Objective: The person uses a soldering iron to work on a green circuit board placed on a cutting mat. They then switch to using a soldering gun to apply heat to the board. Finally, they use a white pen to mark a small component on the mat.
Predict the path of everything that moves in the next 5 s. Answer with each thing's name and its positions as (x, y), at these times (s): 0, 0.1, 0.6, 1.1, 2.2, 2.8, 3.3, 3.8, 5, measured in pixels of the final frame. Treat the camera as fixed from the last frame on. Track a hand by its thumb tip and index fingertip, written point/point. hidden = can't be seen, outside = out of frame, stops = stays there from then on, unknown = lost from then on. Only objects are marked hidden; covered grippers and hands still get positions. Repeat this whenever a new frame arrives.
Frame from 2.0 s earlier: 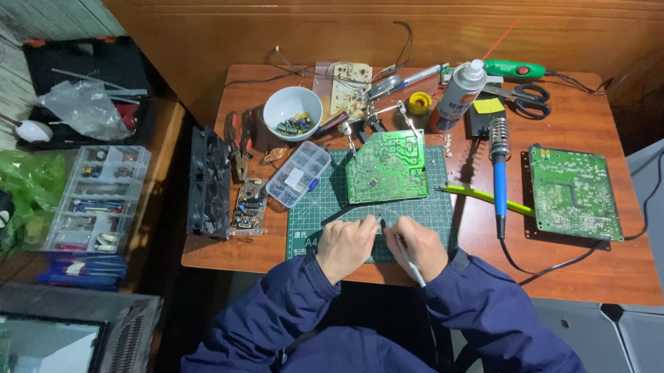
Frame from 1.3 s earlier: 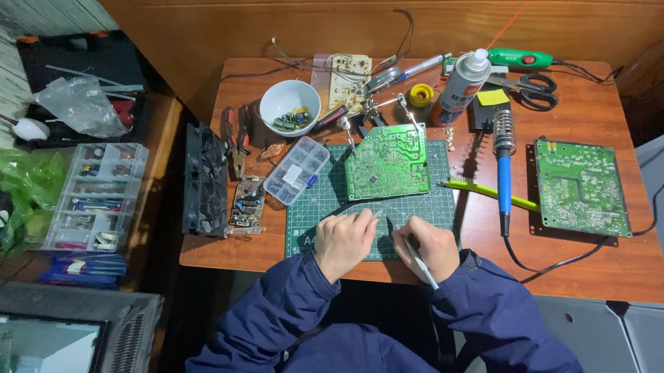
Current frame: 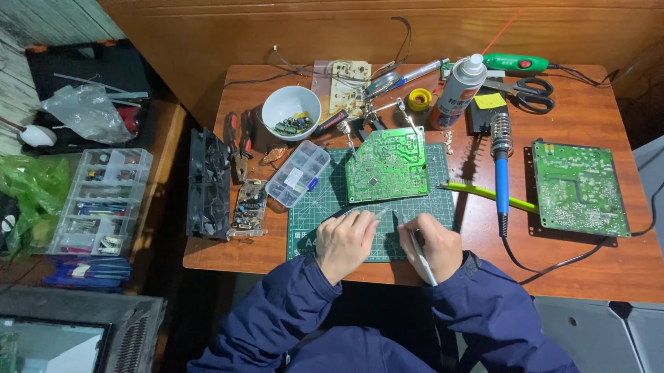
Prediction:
silver pen-shaped craft knife: (418, 252) (420, 250) (421, 247) (415, 258) (411, 261) (409, 259) (407, 260) (403, 254) (419, 252)
left hand: (378, 222)/(369, 225) (377, 222)/(369, 224) (377, 222)/(369, 226) (379, 228)/(373, 231) (378, 233)/(384, 222) (372, 235)/(381, 224) (370, 236)/(380, 224) (370, 237)/(379, 226) (374, 226)/(374, 225)
right hand: (404, 228)/(407, 231) (406, 226)/(411, 230) (407, 223)/(414, 225) (395, 236)/(399, 238) (396, 237)/(400, 242) (394, 237)/(398, 242) (394, 235)/(397, 243) (392, 233)/(397, 239) (415, 228)/(414, 240)

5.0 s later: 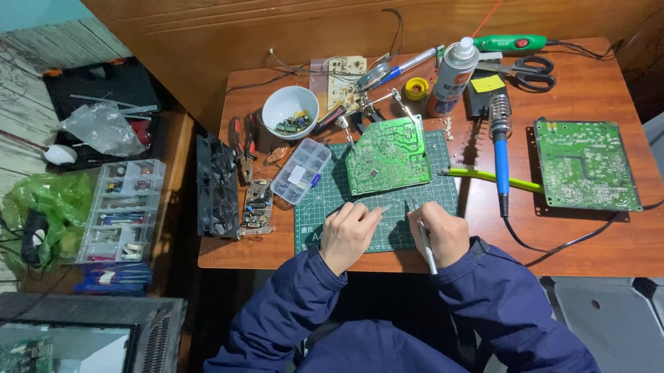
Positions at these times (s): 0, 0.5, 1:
silver pen-shaped craft knife: (424, 238) (423, 230) (404, 225)
right hand: (419, 215)/(419, 227) (424, 212)/(418, 222) (423, 214)/(416, 210)

